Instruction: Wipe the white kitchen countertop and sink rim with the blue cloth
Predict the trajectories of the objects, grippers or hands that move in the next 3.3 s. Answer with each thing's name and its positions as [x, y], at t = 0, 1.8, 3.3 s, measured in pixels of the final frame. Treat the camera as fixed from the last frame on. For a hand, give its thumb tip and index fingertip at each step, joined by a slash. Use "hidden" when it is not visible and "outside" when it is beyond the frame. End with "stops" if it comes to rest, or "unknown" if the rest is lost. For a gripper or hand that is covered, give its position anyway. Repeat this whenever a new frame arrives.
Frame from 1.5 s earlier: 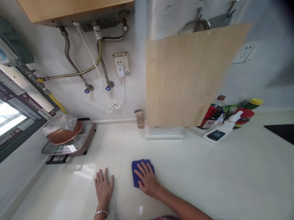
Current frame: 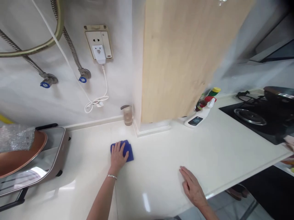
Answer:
blue cloth: [122, 152] [163, 172] [140, 149]
left hand: [126, 151]/[124, 143] [167, 174]/[164, 162] [146, 150]/[142, 141]
right hand: [185, 182]/[180, 170] [201, 177]/[195, 168] [201, 179]/[195, 175]

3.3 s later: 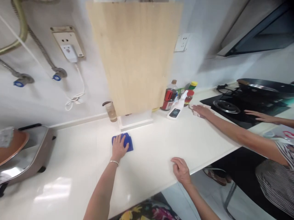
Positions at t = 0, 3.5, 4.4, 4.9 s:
blue cloth: [123, 143] outside outside [37, 206]
left hand: [128, 143]/[125, 136] outside outside [46, 194]/[30, 200]

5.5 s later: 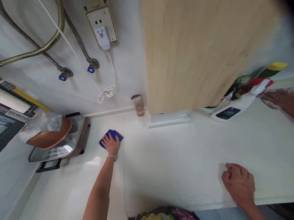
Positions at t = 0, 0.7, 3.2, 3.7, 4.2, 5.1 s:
blue cloth: [111, 139] [151, 167] [128, 122] [144, 137] [154, 168] [101, 151]
left hand: [116, 137]/[109, 134] [157, 171]/[153, 157] [133, 122]/[128, 117] [150, 139]/[146, 130] [159, 173]/[158, 159] [106, 150]/[101, 144]

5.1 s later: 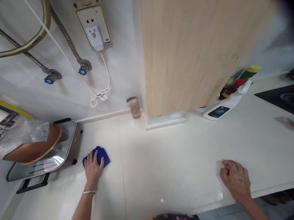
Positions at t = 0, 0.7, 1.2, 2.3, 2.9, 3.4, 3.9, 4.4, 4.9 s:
blue cloth: [96, 159] [104, 130] [123, 131] [113, 186] [93, 150] [122, 149] [127, 125] [110, 135] [121, 161]
left hand: [101, 157]/[96, 151] [109, 128]/[104, 125] [128, 131]/[123, 125] [118, 186]/[116, 173] [98, 150]/[93, 144] [126, 150]/[121, 141] [131, 127]/[128, 120] [115, 134]/[109, 129] [125, 162]/[121, 152]

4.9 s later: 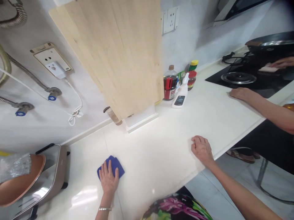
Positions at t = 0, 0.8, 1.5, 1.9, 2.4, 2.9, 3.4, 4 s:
blue cloth: [111, 169] [159, 157] [161, 125] [159, 125] [140, 136] [134, 156] [164, 168] [179, 154]
left hand: [115, 169]/[110, 161] [163, 162]/[162, 149] [166, 126]/[163, 119] [163, 125]/[159, 119] [144, 135]/[139, 129] [138, 157]/[133, 148] [169, 173]/[167, 158] [182, 158]/[181, 146]

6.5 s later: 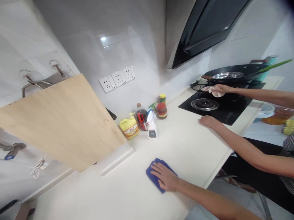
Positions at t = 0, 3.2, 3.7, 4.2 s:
blue cloth: [161, 175] [157, 156] [137, 195] [169, 209]
right hand: [162, 183]/[151, 173] [150, 159]/[152, 149] [131, 205]/[129, 187] [169, 217]/[160, 198]

